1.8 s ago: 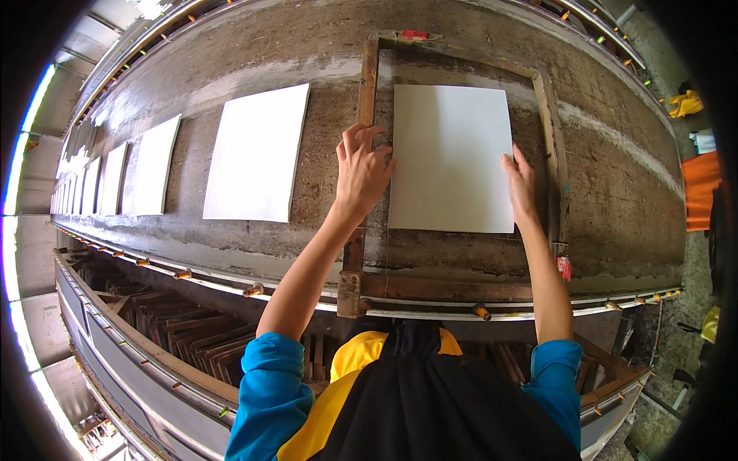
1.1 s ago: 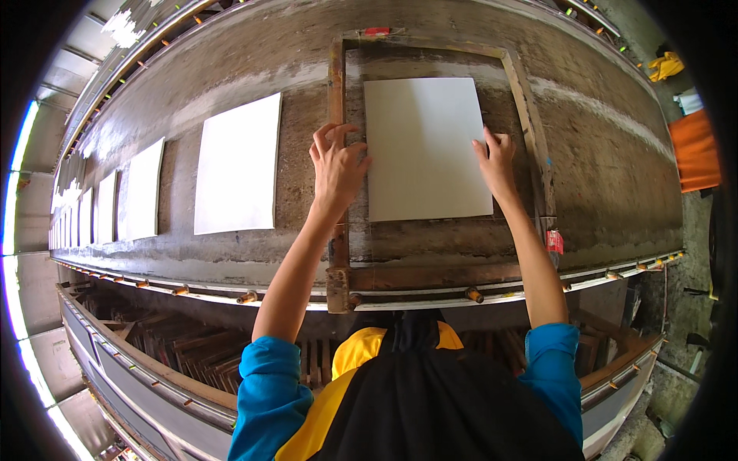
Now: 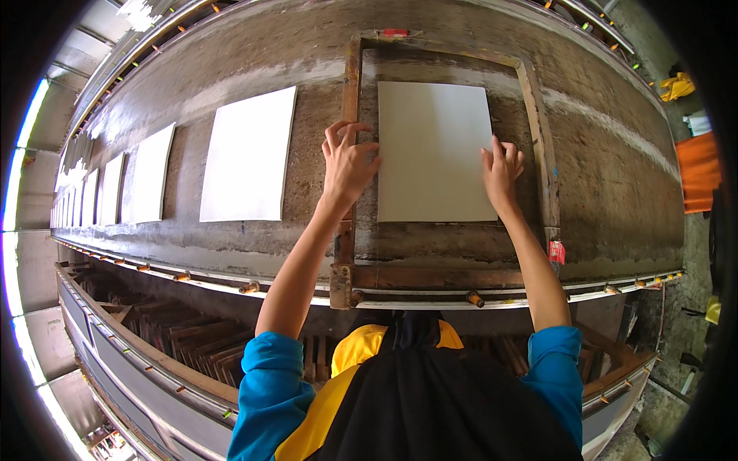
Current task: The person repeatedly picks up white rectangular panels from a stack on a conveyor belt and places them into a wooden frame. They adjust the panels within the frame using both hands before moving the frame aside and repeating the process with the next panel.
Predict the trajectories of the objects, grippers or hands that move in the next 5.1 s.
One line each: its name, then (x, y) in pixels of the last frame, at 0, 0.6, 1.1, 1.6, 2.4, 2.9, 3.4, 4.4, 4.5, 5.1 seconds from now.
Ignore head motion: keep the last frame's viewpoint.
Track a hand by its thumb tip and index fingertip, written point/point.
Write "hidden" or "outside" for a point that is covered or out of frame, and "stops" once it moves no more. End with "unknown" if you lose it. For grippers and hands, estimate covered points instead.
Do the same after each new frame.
left hand: (378, 161)/(377, 149) (378, 161)/(376, 150) (377, 162)/(377, 152) (423, 185)/(414, 147) (419, 126)/(411, 97) (418, 109)/(402, 83) (421, 125)/(391, 93) (463, 138)/(464, 101) (462, 137)/(465, 102) (417, 120)/(384, 89)
right hand: (483, 152)/(493, 138) (482, 154)/(493, 139) (482, 156)/(496, 140) (461, 157)/(463, 134) (431, 125)/(429, 96) (433, 108)/(436, 78) (463, 113)/(482, 91) (474, 122)/(478, 91) (472, 116)/(476, 85) (447, 111)/(450, 87)

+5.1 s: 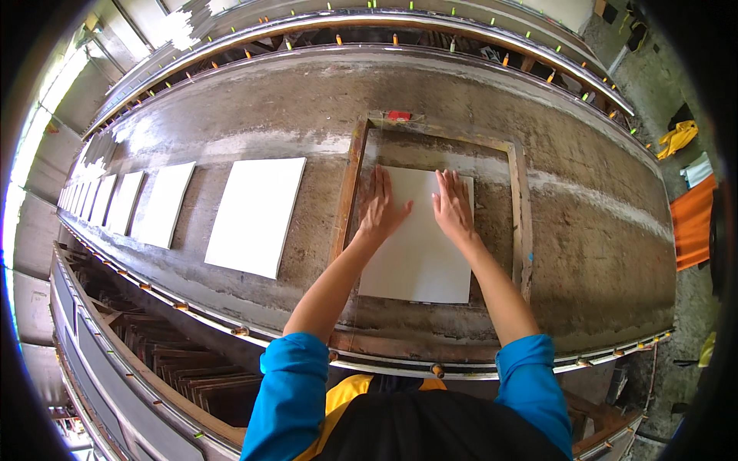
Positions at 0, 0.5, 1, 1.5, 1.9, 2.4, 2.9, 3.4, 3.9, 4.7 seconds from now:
left hand: (410, 202)/(384, 170) (413, 205)/(414, 172) (404, 197)/(391, 166) (425, 279)/(433, 244) (411, 293)/(413, 246) (406, 299)/(392, 244) (417, 222)/(389, 185) (417, 211)/(392, 175) (460, 208)/(465, 182) (367, 228)/(354, 196)
right hand: (439, 195)/(445, 172) (432, 195)/(433, 169) (457, 190)/(467, 167) (430, 278)/(435, 248) (425, 293)/(438, 248) (433, 303)/(441, 261) (451, 225)/(465, 194) (453, 206)/(473, 180) (468, 203)/(480, 180) (516, 249)/(532, 227)

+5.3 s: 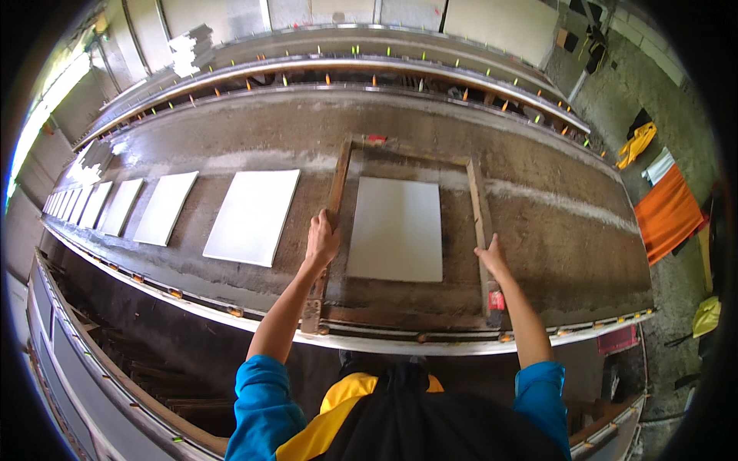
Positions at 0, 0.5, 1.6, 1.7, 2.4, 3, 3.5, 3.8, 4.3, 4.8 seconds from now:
wooden frame: (407, 233) (470, 192) (518, 253) (519, 254) (520, 252) (523, 245) (523, 245) hidden hidden hidden
left hand: (336, 231)/(320, 207) (395, 174)/(374, 143) (467, 245)/(454, 221) (467, 245)/(453, 221) (469, 249)/(459, 223) (446, 263)/(433, 242) (292, 419)/(286, 415) (307, 418)/(304, 416) (240, 402)/(239, 401) (176, 369)/(176, 368)
right hand: (475, 249)/(496, 233) (539, 201)/(553, 188) (560, 254)/(570, 242) (560, 254)/(570, 241) (560, 257)/(571, 244) (548, 222)/(548, 207) (316, 392)/(315, 391) (349, 350)/(350, 347) (239, 339)/(240, 339) (197, 321)/(199, 320)

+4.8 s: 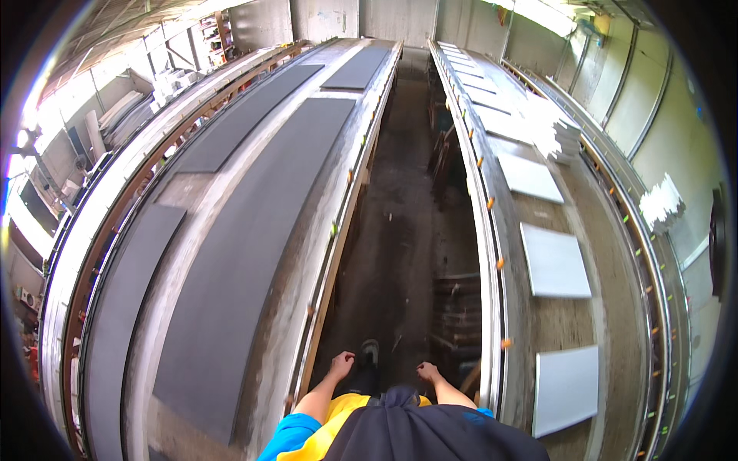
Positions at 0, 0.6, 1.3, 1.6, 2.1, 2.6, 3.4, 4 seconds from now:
white rectangular panel: (556, 113) (556, 113) (556, 113) (556, 113) (556, 113) (556, 117) (560, 102) (538, 98)
left hand: (352, 355)/(352, 351) (377, 248)/(377, 247) (400, 143)/(402, 142) (420, 87)/(422, 87) (505, 93)/(508, 94) (537, 103)/(538, 103) (537, 95)/(541, 92) (534, 90)/(543, 100)
right hand: (417, 368)/(417, 367) (427, 261)/(427, 261) (417, 137)/(414, 138) (436, 82)/(433, 84) (543, 115)/(543, 115) (563, 129)/(569, 129) (566, 113)/(575, 114) (535, 95)/(545, 96)

